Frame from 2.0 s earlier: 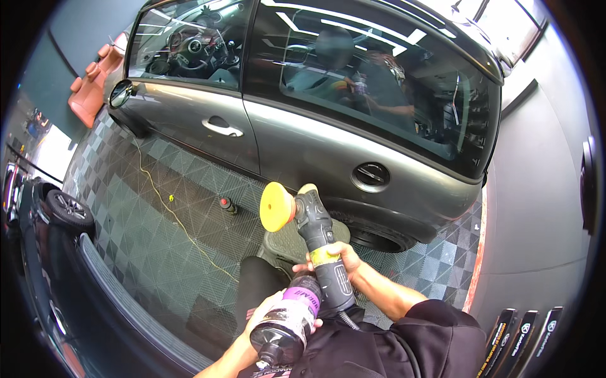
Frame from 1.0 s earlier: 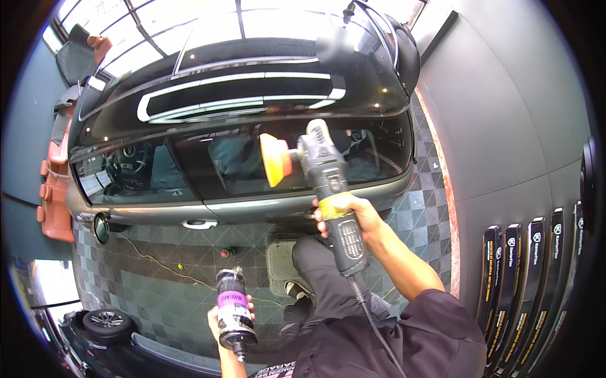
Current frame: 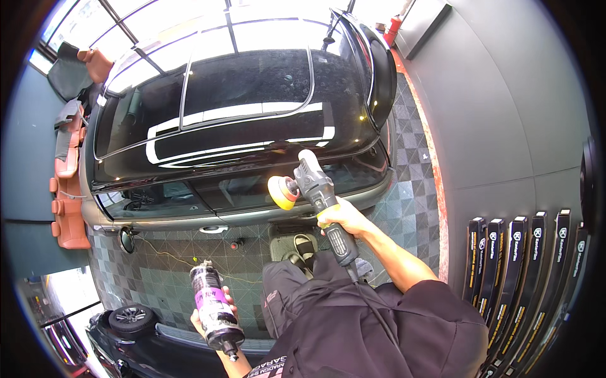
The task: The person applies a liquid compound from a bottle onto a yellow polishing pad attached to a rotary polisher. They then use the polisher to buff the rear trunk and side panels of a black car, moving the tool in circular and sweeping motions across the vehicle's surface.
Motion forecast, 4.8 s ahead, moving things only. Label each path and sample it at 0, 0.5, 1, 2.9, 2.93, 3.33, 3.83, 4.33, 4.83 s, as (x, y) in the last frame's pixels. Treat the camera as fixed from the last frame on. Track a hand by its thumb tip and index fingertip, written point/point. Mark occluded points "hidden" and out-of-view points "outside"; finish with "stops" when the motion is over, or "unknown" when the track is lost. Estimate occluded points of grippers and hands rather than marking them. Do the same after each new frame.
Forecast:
rotary polisher with yellow pad: (322, 197) (350, 206) (352, 211) (297, 245) stops
black compound bottle with purple label: (214, 307) (220, 303) (218, 309) (184, 173) (183, 172) (183, 168) (170, 169) (162, 190) (168, 205)
left hand: (191, 312)/(221, 288) (200, 304)/(226, 285) (195, 315)/(220, 284) (185, 186)/(167, 151) (185, 184)/(168, 150) (185, 176)/(171, 149) (171, 175)/(158, 153) (165, 198)/(152, 174) (171, 218)/(163, 182)
right hand: (321, 218)/(321, 210) (351, 222)/(347, 221) (365, 211)/(344, 218) (316, 248)/(282, 251) stops

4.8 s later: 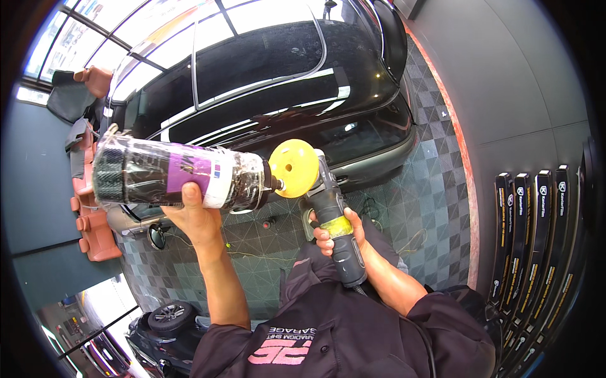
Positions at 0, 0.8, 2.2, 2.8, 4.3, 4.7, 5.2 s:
rotary polisher with yellow pad: (329, 206) (333, 205) (348, 237) (343, 232) (336, 191) (341, 193) (343, 195)
black compound bottle with purple label: (182, 176) (207, 131) (139, 103) stops
left hand: (186, 188)/(174, 154) (202, 143)/(185, 120) (149, 104)/(151, 94) (150, 106)/(160, 88) (329, 191)/(324, 144) (326, 176)/(321, 134) (323, 205)/(320, 157)
right hand: (350, 207)/(312, 215) (353, 204)/(318, 216) (367, 239)/(340, 247) (362, 230)/(334, 239) (356, 195)/(320, 198) (362, 196)/(327, 198) (364, 198)/(329, 201)

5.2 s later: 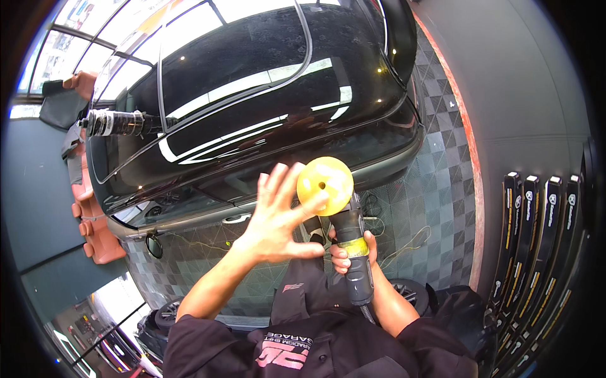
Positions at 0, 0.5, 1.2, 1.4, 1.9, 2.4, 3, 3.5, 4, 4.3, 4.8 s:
rotary polisher with yellow pad: (347, 227) (350, 224) (363, 210) (398, 171) (370, 117) (248, 136) (238, 181) (350, 155) (408, 110) (393, 70) (365, 58)
left hand: (322, 251)/(319, 192) (313, 221)/(302, 164) (309, 239)/(300, 192) (264, 194)/(244, 155) (255, 149)/(223, 130) (253, 126)/(218, 119) (238, 181)/(206, 172) (372, 170)/(334, 127) (417, 115)/(391, 71) (275, 139)/(242, 118) (314, 267)/(296, 257)
right hand: (370, 230)/(331, 233) (372, 228)/(333, 230) (385, 216)/(348, 216) (386, 191)/(387, 175) (354, 139)/(384, 115) (262, 175)/(271, 120) (263, 213)/(264, 177) (330, 197)/(346, 173) (388, 152)/(393, 141) (386, 106)/(392, 98) (364, 98)/(371, 84)

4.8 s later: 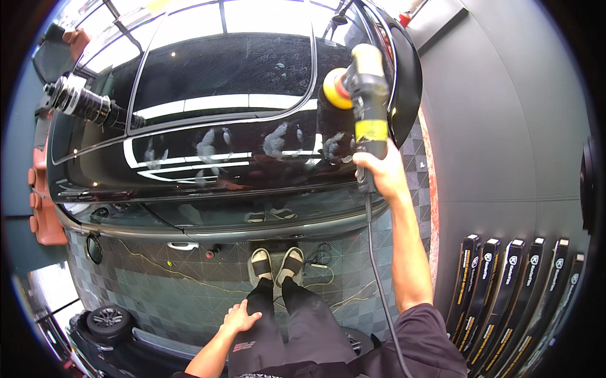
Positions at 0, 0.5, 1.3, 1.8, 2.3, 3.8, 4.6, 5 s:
rotary polisher with yellow pad: (368, 112) (347, 154) (363, 173) (370, 169) (356, 168) (141, 186) (276, 194) (195, 203)
left hand: (261, 314)/(243, 300) (273, 335)/(253, 328) (345, 177)/(359, 173) (370, 167)/(345, 134) (376, 151)/(370, 109) (138, 157)/(120, 134) (291, 186)/(274, 141) (202, 200)/(164, 162)
right hand: (355, 155)/(365, 140) (323, 207)/(344, 183) (340, 224)/(354, 202) (349, 228)/(366, 196) (344, 229)/(358, 192) (158, 235)/(167, 182) (271, 248)/(286, 215) (219, 253)/(224, 208)

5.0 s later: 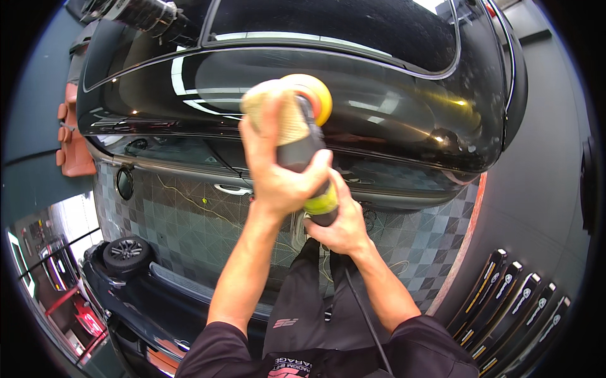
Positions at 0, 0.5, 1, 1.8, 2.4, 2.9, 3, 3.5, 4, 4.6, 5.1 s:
rotary polisher with yellow pad: (301, 156) (263, 171) (291, 181) (344, 182) (399, 186) (463, 193) (474, 195) (494, 197) (506, 177) (512, 114) (495, 91)
left hand: (319, 155)/(280, 89) (271, 179)/(182, 154) (311, 194)/(234, 171) (363, 196)/(356, 161) (424, 207)/(457, 194) (472, 208)/(499, 201) (482, 209)/(507, 198) (506, 197)/(518, 172) (518, 174)/(521, 144) (525, 110)/(521, 76) (509, 80)/(498, 45)
right hand: (309, 221)/(330, 166) (298, 210)/(298, 165) (314, 219)/(322, 177) (333, 221)/(355, 184) (356, 215)/(383, 195) (409, 218)/(425, 196) (421, 222)/(429, 201) (487, 230)/(468, 220) (508, 213)/(493, 202) (514, 137)/(505, 128) (491, 128)/(488, 111)

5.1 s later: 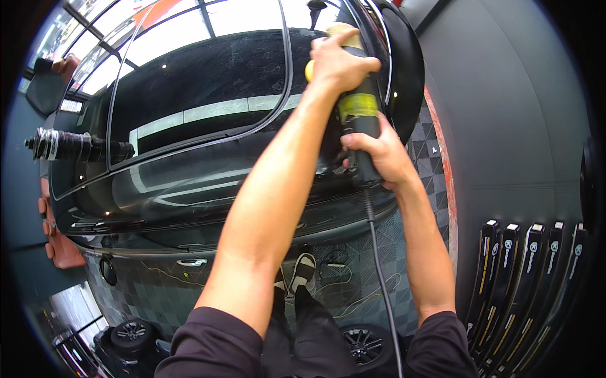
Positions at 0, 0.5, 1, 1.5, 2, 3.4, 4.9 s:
rotary polisher with yellow pad: (353, 90) (358, 103) (363, 128) (313, 163) (387, 164) (291, 190) (151, 202)
left hand: (371, 66)/(350, 34) (373, 80)/(353, 47) (387, 104)/(365, 63) (329, 139)/(304, 93) (409, 146)/(399, 100) (305, 164)/(272, 101) (131, 145)/(128, 131)
right hand: (344, 138)/(353, 116) (349, 160)/(364, 123) (355, 184)/(367, 147) (317, 232)/(339, 175) (371, 219)/(381, 194) (295, 246)/(314, 203) (160, 253)/(183, 204)

